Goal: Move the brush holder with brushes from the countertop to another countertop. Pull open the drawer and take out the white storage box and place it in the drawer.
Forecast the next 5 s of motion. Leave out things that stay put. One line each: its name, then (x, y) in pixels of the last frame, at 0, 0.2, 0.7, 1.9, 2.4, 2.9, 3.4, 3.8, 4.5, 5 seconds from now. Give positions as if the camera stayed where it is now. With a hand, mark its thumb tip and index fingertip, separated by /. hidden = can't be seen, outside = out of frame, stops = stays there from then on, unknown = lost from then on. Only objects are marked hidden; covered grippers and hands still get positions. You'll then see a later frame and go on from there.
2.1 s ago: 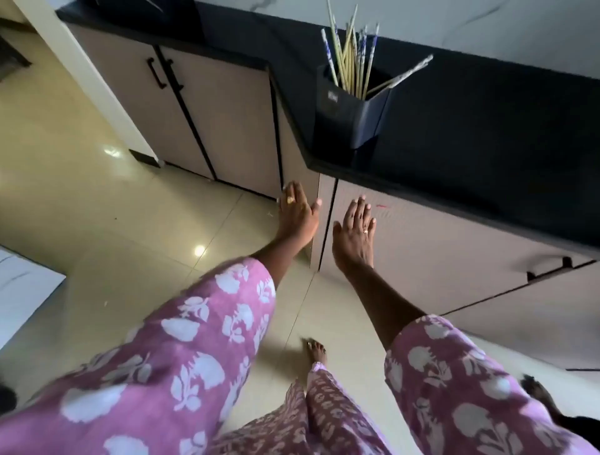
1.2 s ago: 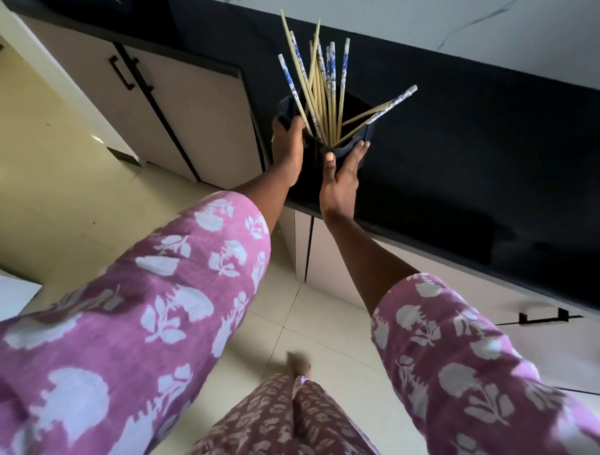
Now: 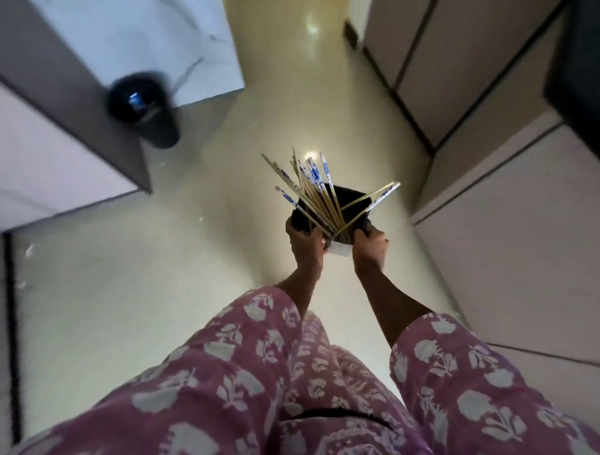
dark ribbed holder with chopsticks: (332, 219) (272, 266) outside hidden hidden hidden hidden hidden hidden hidden
left hand: (319, 232)/(298, 220) (265, 283)/(242, 280) outside unknown
right hand: (359, 235)/(353, 226) (304, 271)/(297, 264) (125, 440)/(131, 427) unknown

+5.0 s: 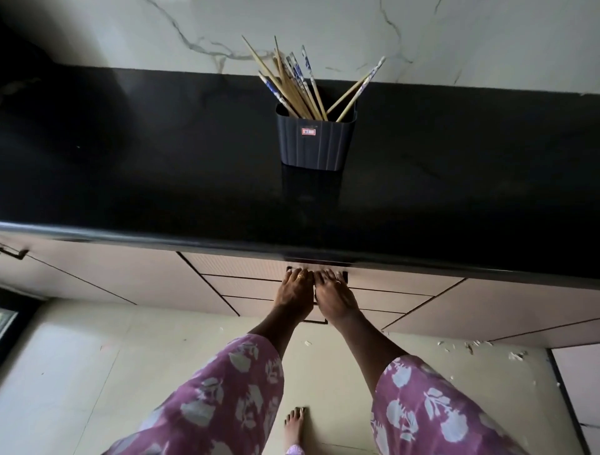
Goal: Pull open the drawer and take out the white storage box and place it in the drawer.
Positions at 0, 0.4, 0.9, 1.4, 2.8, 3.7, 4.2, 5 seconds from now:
drawer with ribbed front and black handle: (317, 274) (317, 280) (316, 288) (314, 322) (317, 350) stops
white slotted storage box: hidden hidden hidden (315, 308) (315, 308) (308, 351) (314, 373) (314, 371)
left hand: (306, 284)/(310, 263) (310, 289)/(311, 279) (305, 315)/(310, 302) (293, 418)/(298, 380) (253, 419)/(245, 406) (250, 368)/(243, 359) (237, 386)/(247, 353) (242, 371)/(243, 341)
right hand: (319, 285)/(317, 265) (320, 286)/(318, 277) (318, 316)/(319, 310) (313, 413)/(312, 402) outside/(329, 427) (374, 350)/(374, 344) (390, 397)/(384, 398) (385, 401)/(382, 398)

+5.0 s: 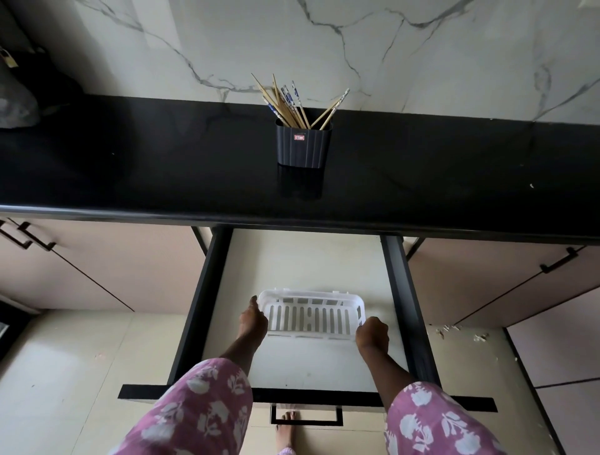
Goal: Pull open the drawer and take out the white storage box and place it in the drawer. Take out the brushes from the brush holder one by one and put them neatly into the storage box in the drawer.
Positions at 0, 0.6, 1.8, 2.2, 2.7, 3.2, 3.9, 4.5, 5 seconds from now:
dark ribbed holder with chopsticks: (303, 142) (303, 142) (303, 144) (320, 164) (328, 169) stops
wooden chopstick with blue-white end: hidden hidden (278, 52) (278, 52) (278, 52) (279, 79) (307, 73) (327, 85) (304, 283)
left hand: (254, 315)/(253, 296) (243, 284)/(253, 258) (278, 219)/(262, 193) stops
right hand: (365, 329)/(363, 330) (364, 281)/(365, 284) (326, 127)/(319, 127) (349, 150)/(339, 151) (336, 142)/(333, 143) (313, 135)/(310, 139) (320, 115)/(323, 113) (326, 130)/(327, 125) (315, 294)/(313, 297)

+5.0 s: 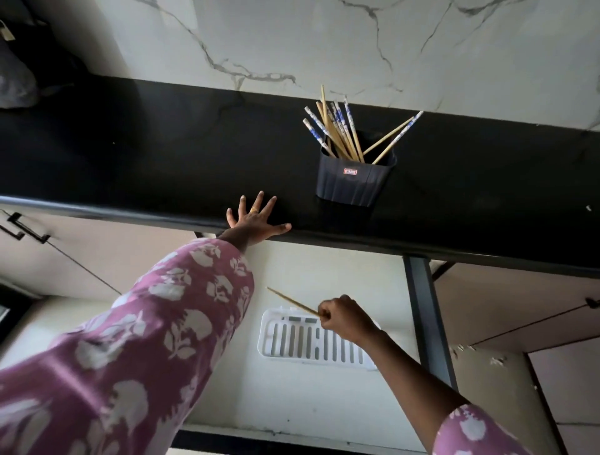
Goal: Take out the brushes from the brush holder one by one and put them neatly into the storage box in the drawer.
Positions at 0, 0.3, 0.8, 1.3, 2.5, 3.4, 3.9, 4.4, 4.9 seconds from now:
wooden chopstick with blue-white end: (317, 313) (322, 338) (317, 332) stops
wooden chopstick with blue-white end: (322, 143) (322, 143) (322, 143) (322, 143) (320, 143) (389, 112) (351, 140) (345, 180) (316, 307)
left hand: (289, 227)/(274, 198) (291, 233)/(274, 198) (289, 231)/(273, 196) (290, 231)/(274, 195) (290, 233)/(273, 195) (327, 131)/(333, 146) (328, 80)/(338, 76) (330, 122)/(341, 124) (273, 217)/(262, 204)
right hand: (327, 322)/(325, 325) (340, 338)/(338, 342) (335, 339)/(325, 343) (335, 353)/(331, 343) (318, 139)/(320, 140) (433, 90)/(429, 95) (370, 172)/(366, 182) (335, 182)/(339, 175) (317, 314)/(311, 310)

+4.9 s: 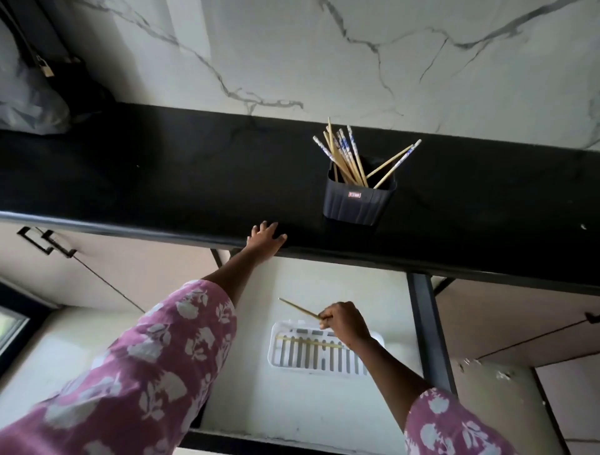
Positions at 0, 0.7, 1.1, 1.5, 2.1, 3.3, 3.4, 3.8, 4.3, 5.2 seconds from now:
wooden chopstick with blue-white end: (323, 319) (324, 354) (322, 366) stops
wooden chopstick with blue-white end: (335, 161) (335, 161) (335, 161) (335, 161) (338, 161) (397, 116) (393, 135) (372, 174) (360, 200) (323, 335)
left hand: (284, 235)/(274, 222) (285, 235)/(277, 222) (285, 234)/(278, 223) (285, 236)/(275, 220) (286, 235)/(280, 226) (334, 192)/(326, 199) (341, 181)/(335, 184) (362, 155)/(366, 160) (359, 182)/(353, 188) (304, 242)/(278, 220)
right hand: (324, 326)/(319, 322) (331, 350)/(321, 352) (311, 353)/(317, 351) (339, 257)/(338, 261) (340, 159)/(345, 158) (405, 109)/(408, 110) (410, 127)/(407, 133) (387, 185)/(384, 192) (361, 203)/(361, 195) (326, 335)/(324, 342)

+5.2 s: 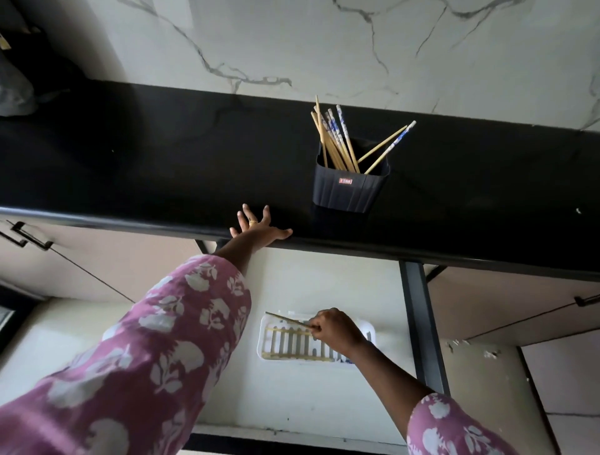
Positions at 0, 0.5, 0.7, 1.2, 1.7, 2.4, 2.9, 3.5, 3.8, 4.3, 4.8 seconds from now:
wooden chopstick with blue-white end: (314, 326) (315, 349) stops
wooden chopstick with blue-white end: (322, 132) (322, 132) (322, 132) (322, 132) (322, 132) (322, 130) (341, 107) (353, 145) (310, 268) (312, 335) (313, 340)
right hand: (316, 327)/(315, 333) (312, 346)/(310, 351) (312, 342)/(310, 351) (333, 254)/(331, 258) (333, 142)/(336, 148) (319, 134)/(325, 136) (339, 102)/(340, 102) (355, 140)/(356, 136) (306, 265)/(304, 262) (306, 330)/(304, 334) (298, 327)/(302, 330)

